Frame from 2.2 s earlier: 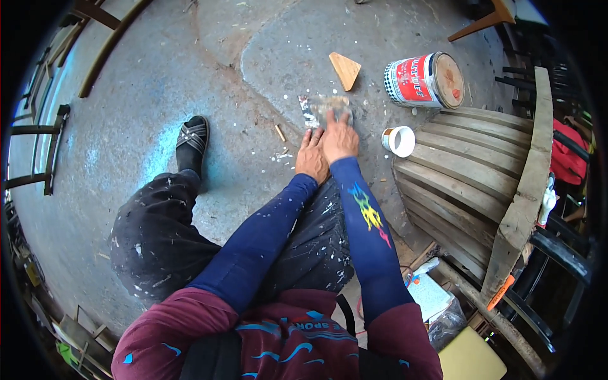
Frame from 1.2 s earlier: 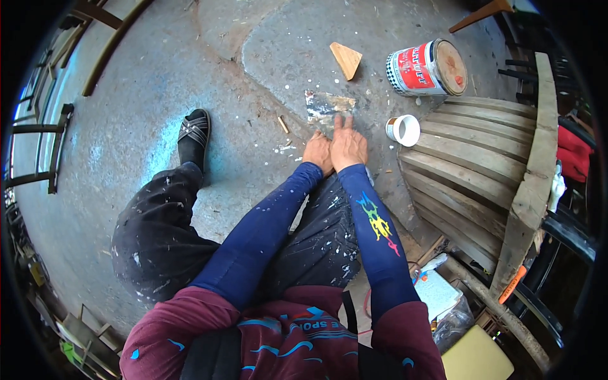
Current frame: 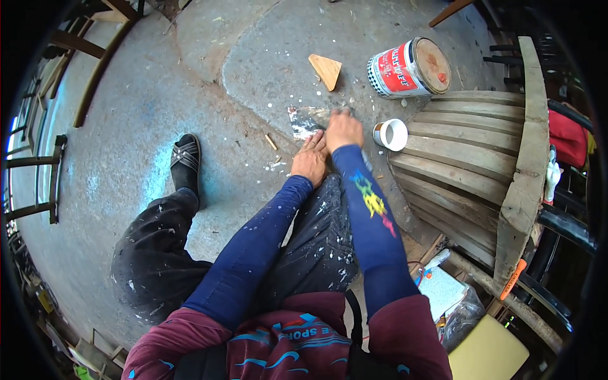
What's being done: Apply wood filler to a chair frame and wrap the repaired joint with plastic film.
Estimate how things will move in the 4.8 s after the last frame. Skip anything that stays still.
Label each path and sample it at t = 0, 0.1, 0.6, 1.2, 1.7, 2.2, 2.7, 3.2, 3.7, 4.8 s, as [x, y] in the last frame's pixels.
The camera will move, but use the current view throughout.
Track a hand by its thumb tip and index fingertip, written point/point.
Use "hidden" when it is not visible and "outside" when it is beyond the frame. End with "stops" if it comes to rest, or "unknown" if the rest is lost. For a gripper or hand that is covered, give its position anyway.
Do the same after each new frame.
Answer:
wide rectangular metal scraper blade: [310, 123] [313, 125] [312, 123] [308, 124] [302, 116] [321, 115] [309, 113] [315, 123] [301, 123] [299, 124]
putty knife with blue-white handle: [340, 131] [336, 153] [330, 151] [323, 162] [321, 138] [334, 137] [319, 139] [316, 159] [299, 147] [299, 157]
left hand: [327, 155]/[329, 143] [320, 160]/[321, 149] [318, 173]/[317, 168] [313, 179]/[311, 171] [324, 164]/[327, 149] [334, 167]/[338, 157] [319, 165]/[322, 152] [329, 161]/[327, 149] [310, 141]/[319, 133] [322, 162]/[323, 153]
right hand: [333, 127]/[337, 122] [325, 136]/[329, 130] [319, 145]/[318, 138] [309, 153]/[312, 140] [307, 130]/[309, 124] [318, 136]/[322, 129] [305, 131]/[310, 126] [300, 142]/[304, 132] [284, 140]/[286, 131] [293, 152]/[293, 137]

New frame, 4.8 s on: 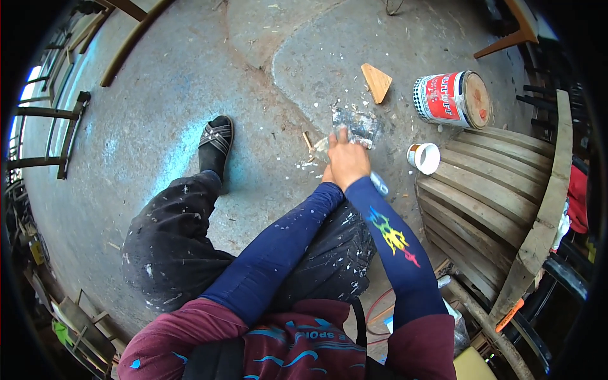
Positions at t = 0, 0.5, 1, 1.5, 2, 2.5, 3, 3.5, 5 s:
wide rectangular metal scraper blade: [356, 126] [368, 124] [386, 124] [387, 125] [375, 129] [373, 125] [374, 116] [375, 115] [359, 119]
putty knife with blue-white handle: [351, 161] [360, 147] [368, 137] [370, 139] [376, 165] [377, 164] [384, 142] [382, 138] [375, 154]
left hand: [370, 170]/[373, 162] [377, 171]/[379, 161] [383, 165]/[387, 155] [373, 165]/[379, 154] [367, 173]/[369, 170] [371, 173]/[375, 163] [373, 173]/[377, 161] [378, 171]/[381, 162] [365, 169]/[367, 159]
right hand: [346, 154]/[349, 138] [358, 134]/[358, 124] [357, 132]/[357, 120] [356, 138]/[358, 126] [363, 145]/[367, 137] [362, 147]/[366, 139] [367, 134]/[371, 128] stops

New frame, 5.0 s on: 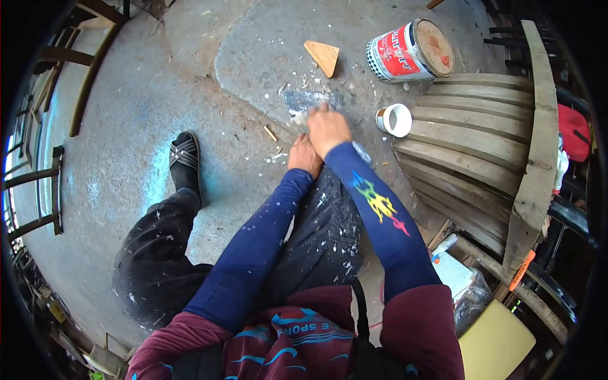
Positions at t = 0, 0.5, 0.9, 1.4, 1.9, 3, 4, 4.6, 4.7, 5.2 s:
wide rectangular metal scraper blade: [308, 104] [314, 103] [320, 104] [325, 107] [319, 104] hidden [322, 103] stops
putty knife with blue-white handle: [332, 133] [342, 134] [344, 131] [352, 141] [338, 135] [326, 128] [341, 138] [342, 132] [349, 129] [344, 121]
right hand: [321, 117]/[323, 108] [334, 129]/[336, 119] [333, 119]/[336, 110] [339, 122]/[343, 120] [324, 125]/[328, 116] [311, 126]/[318, 114] [327, 121]/[331, 114] [328, 124]/[331, 118] [331, 126]/[333, 120] [324, 117]/[328, 107]

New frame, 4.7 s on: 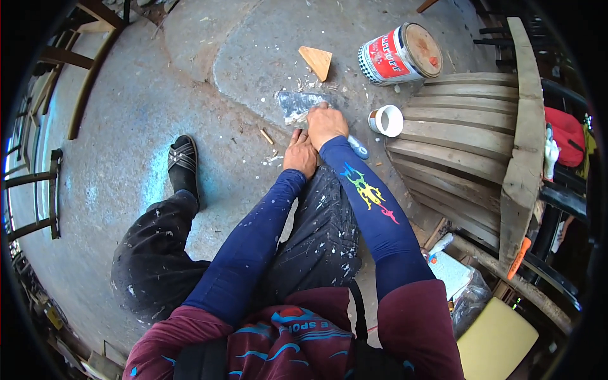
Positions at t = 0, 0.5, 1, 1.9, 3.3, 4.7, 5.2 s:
wide rectangular metal scraper blade: [301, 106] [300, 105] [301, 101] [319, 106] [300, 119] [293, 114] [298, 117]
putty knife with blue-white handle: [332, 130] [326, 123] [326, 120] [298, 119] [347, 159] [307, 140] [314, 145]
left hand: [314, 154]/[316, 139] [314, 152]/[316, 139] [316, 154]/[319, 138] [315, 142]/[315, 131] [290, 133]/[292, 128] [299, 133]/[293, 141] [297, 137]/[290, 144]
right hand: [314, 128]/[316, 123] [307, 120]/[310, 110] [301, 118]/[305, 115] [284, 125]/[285, 112] [342, 142]/[354, 112] [300, 129]/[305, 115] [300, 134]/[307, 125]

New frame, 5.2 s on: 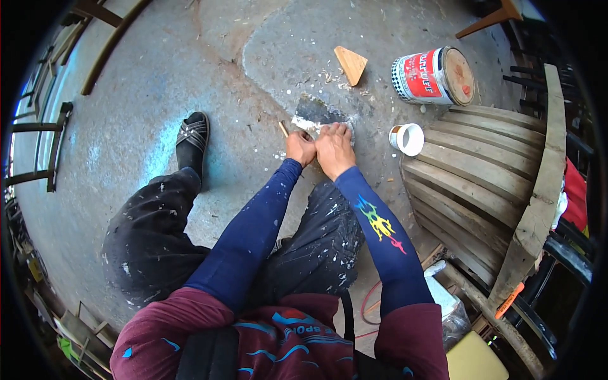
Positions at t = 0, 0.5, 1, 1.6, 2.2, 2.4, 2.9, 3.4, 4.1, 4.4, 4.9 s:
wide rectangular metal scraper blade: [321, 115] [315, 110] [311, 107] [338, 109] [355, 108] [328, 111] [330, 109] [312, 112] [331, 112] [328, 108] [336, 111]
putty knife with blue-white handle: [333, 147] [328, 141] [310, 134] [307, 124] [316, 112] [290, 133] [300, 135] [288, 147] [292, 121] [290, 126] [303, 113]
left hand: [316, 135]/[308, 141] [314, 134]/[306, 141] [307, 135]/[299, 140] [319, 134]/[313, 134] [321, 128]/[321, 126] [313, 134]/[310, 128] [315, 134]/[313, 128] [301, 132]/[299, 130] [314, 128]/[311, 122] [304, 129]/[301, 125] [310, 131]/[306, 130]
right hand: [321, 133]/[329, 125] [319, 125]/[328, 117] [302, 125]/[311, 112] [303, 108]/[310, 107] [306, 99]/[310, 99] [290, 108]/[296, 107] [294, 107]/[300, 108] [285, 118]/[290, 118] [280, 110]/[287, 107] [280, 117]/[283, 117] [281, 111]/[285, 111]

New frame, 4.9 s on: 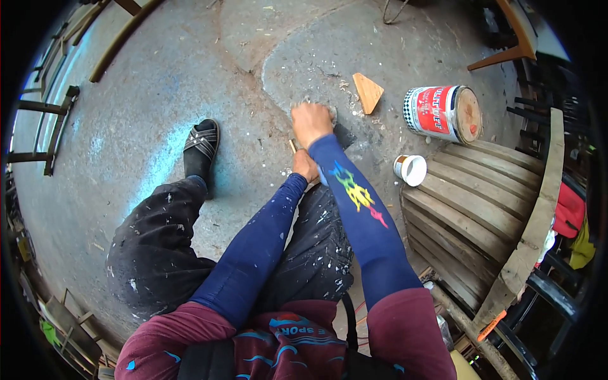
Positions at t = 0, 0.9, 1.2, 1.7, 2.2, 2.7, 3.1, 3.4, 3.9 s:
wide rectangular metal scraper blade: [339, 134] [251, 108] [352, 124] [354, 159] hidden hidden hidden hidden [349, 145]
putty knife with blue-white handle: [318, 144] [324, 150] [324, 150] [314, 141] [310, 145] [305, 140] [307, 140] [309, 141] [297, 141]
left hand: [312, 151]/[307, 150] [253, 124]/[252, 125] [341, 156]/[333, 142] [314, 144]/[310, 158] [310, 147]/[308, 156] stops
right hand: [289, 131]/[291, 131] [299, 117]/[327, 101] [348, 123]/[351, 121] [331, 133]/[334, 128] [335, 134]/[336, 135] [328, 151]/[333, 151] [345, 128]/[349, 129] [345, 130]/[350, 130] [318, 128]/[319, 122]

